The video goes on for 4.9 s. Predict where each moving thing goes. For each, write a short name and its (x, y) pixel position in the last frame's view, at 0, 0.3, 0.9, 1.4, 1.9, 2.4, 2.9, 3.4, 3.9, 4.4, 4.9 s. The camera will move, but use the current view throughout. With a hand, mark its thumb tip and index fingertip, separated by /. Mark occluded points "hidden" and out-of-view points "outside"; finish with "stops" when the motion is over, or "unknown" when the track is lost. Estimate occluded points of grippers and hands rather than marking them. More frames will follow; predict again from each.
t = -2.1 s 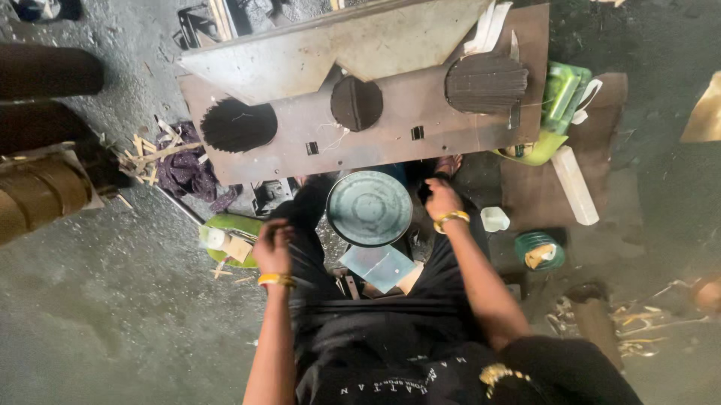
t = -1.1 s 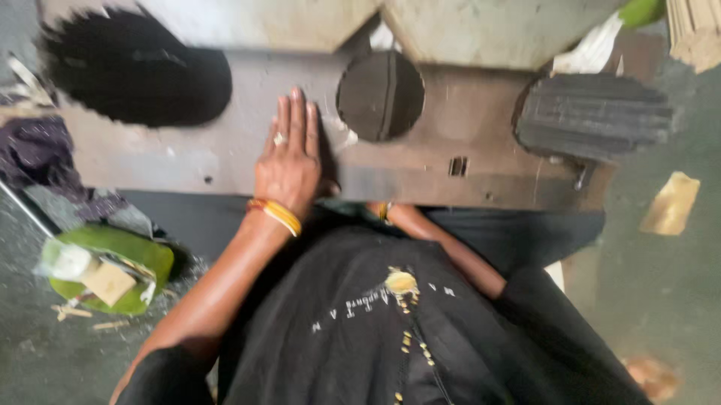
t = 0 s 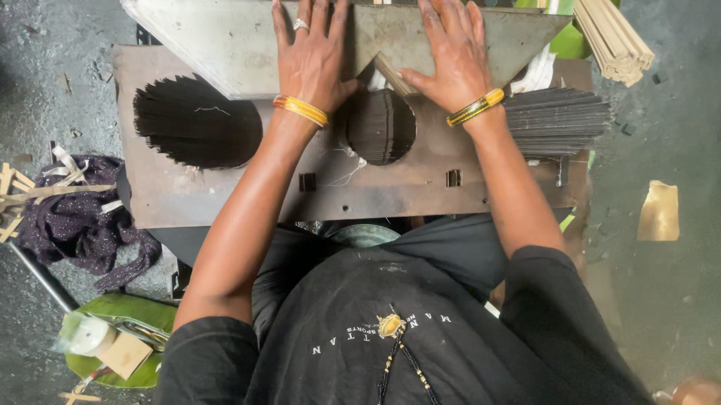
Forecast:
long notched metal sheet: (377, 32) (377, 32) (377, 32) outside (377, 4) (416, 25) (438, 58) (415, 249) (459, 201) (517, 150) (601, 104)
left hand: (357, 86)/outside (357, 86)/outside (359, 93)/(346, 2) (364, 87)/outside (361, 89)/(357, 5) (360, 104)/(354, 5) (347, 92)/(359, 11) (348, 218)/(366, 198) (346, 196)/(371, 173) (404, 149)/(428, 116) (445, 119)/(482, 85)
right hand: (404, 70)/outside (395, 78)/(419, 2) (403, 87)/(424, 11) (399, 79)/(428, 5) (393, 88)/(425, 32) (406, 97)/(435, 23) (421, 92)/(462, 27) (392, 215)/(391, 202) (603, 167)/(627, 151) (580, 159)/(593, 154) (570, 154)/(582, 149)

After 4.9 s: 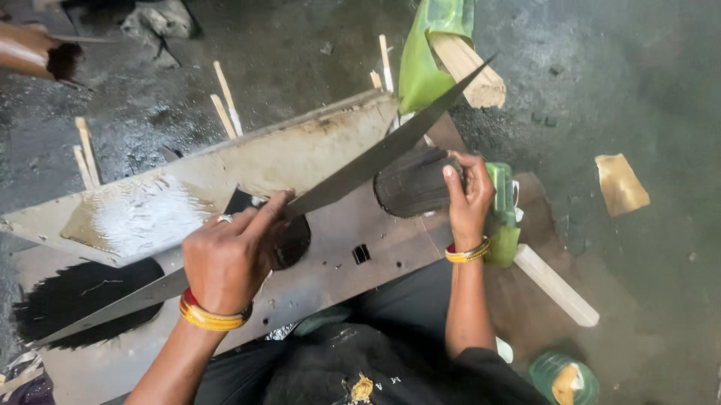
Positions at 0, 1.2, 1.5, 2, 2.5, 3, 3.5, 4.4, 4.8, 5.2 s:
long notched metal sheet: (287, 211) (302, 189) (302, 191) (297, 197) (294, 195) (275, 212) (284, 220) (292, 213) (299, 222) (310, 236)
left hand: (282, 219)/(288, 185) (287, 202)/(301, 168) (285, 205)/(302, 171) (280, 214)/(295, 177) (270, 214)/(289, 182) (264, 220)/(285, 184) (238, 248)/(233, 244) (238, 229)/(238, 225) (242, 222)/(241, 209) (241, 221)/(242, 205)
right hand: (446, 164)/(453, 155) (429, 177)/(439, 163) (428, 176)/(438, 164) (427, 178)/(438, 164) (430, 175)/(441, 162) (468, 145)/(472, 127) (515, 105)/(504, 109) (508, 122)/(502, 121) (520, 121)/(514, 127) (554, 134)/(542, 140)

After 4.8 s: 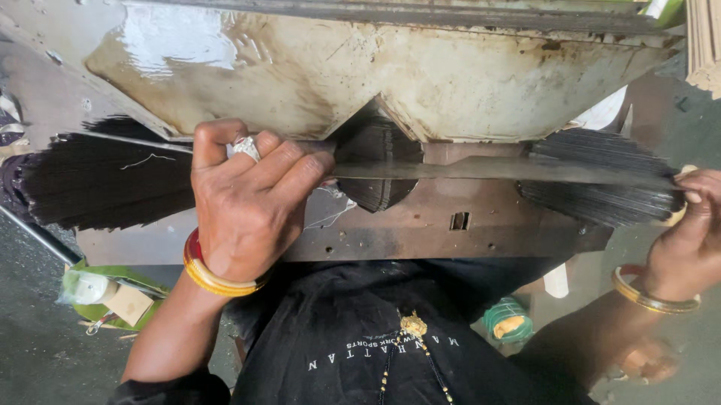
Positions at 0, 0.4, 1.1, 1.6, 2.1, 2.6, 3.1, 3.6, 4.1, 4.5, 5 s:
long notched metal sheet: (366, 170) (363, 186) (372, 179) (379, 156) (369, 147) (363, 156) stops
small knife with taped handle: hidden hidden hidden (612, 229) (568, 215) (501, 195) (498, 195) (498, 192) (472, 215) (465, 212) (462, 211)
left hand: (315, 173)/(325, 159) (308, 163)/(321, 142) (316, 172)/(320, 172) (292, 168)/(297, 176) (330, 148)/(321, 150) (322, 145)/(323, 134) (325, 144)/(322, 137) (323, 144)/(319, 137) (320, 147)/(320, 139) (316, 156)/(320, 139) (316, 157)/(318, 146)
right hand: (692, 198)/(676, 198) (695, 221)/(672, 214) (646, 240)/(648, 235) (596, 234)/(611, 230) (705, 317)/(720, 309) (593, 225)/(591, 211) (574, 216)/(579, 203) (566, 200)/(578, 199) (543, 250)/(553, 237) (525, 261)/(521, 240) (509, 245)/(516, 235)

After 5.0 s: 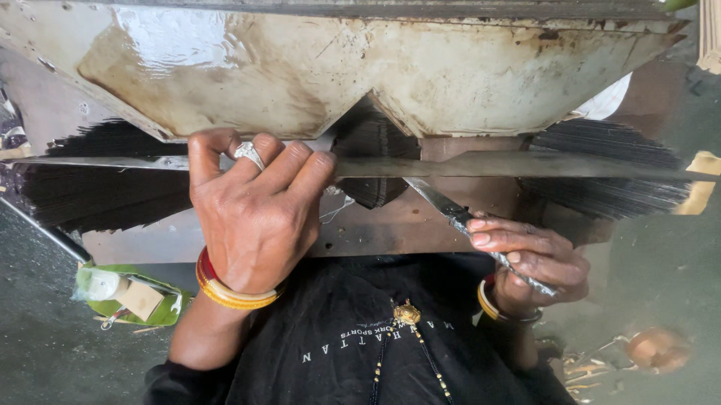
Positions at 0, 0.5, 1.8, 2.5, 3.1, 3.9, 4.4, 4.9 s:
long notched metal sheet: (366, 168) (371, 167) (369, 168) (372, 160) (387, 162) (365, 57) stops
long notched metal sheet: (370, 54) (370, 54) (370, 54) (370, 54) (370, 54) outside outside outside
small knife with taped handle: (471, 230) (484, 242) (448, 383) stops
left hand: (316, 176)/(318, 167) (313, 176)/(311, 175) (287, 185)/(272, 194) (279, 175)/(265, 184) (276, 168)/(262, 177) outside outside outside
right hand: (518, 261)/(525, 249) (527, 267)/(532, 242) (646, 178)/(657, 177) (643, 156)/(649, 162) (637, 154)/(632, 157) outside unknown

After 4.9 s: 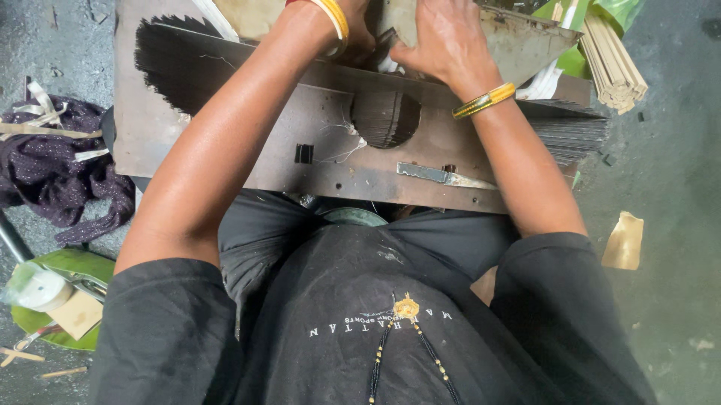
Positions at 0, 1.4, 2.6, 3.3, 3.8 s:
long notched metal sheet: (394, 13) (415, 25) (348, 249) (341, 171) (346, 160)
left hand: (356, 47)/(352, 27) (374, 84)/(372, 12) (168, 266)/(115, 267) (147, 123)/(126, 113) (153, 130)/(133, 120)
right hand: (398, 47)/(424, 9) (449, 84)/(519, 13) (400, 249)/(413, 250) (389, 199)/(404, 197) (392, 201)/(404, 196)

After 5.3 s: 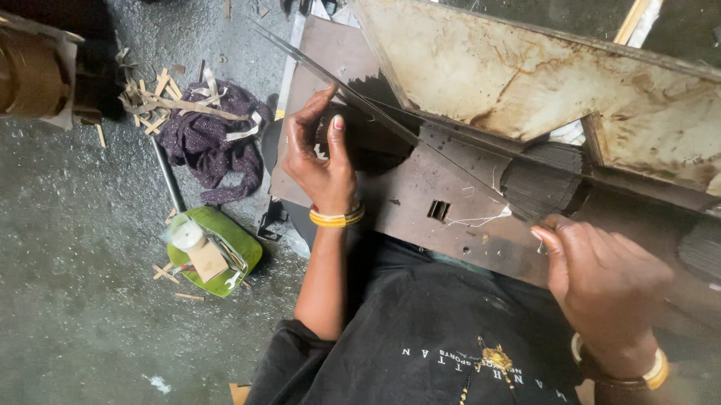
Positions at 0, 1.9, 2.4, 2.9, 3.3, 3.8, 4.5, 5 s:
long notched metal sheet: (530, 219) (524, 191) (493, 138) (494, 146) (520, 167) (572, 168) (575, 165) (565, 167)
right hand: (539, 229)/(556, 229) (534, 202)/(549, 198) (540, 186)/(557, 174) (619, 211)/(639, 193) (625, 193)/(635, 190) (654, 202)/(662, 206) (653, 199)/(658, 196) (670, 207)/(667, 189)

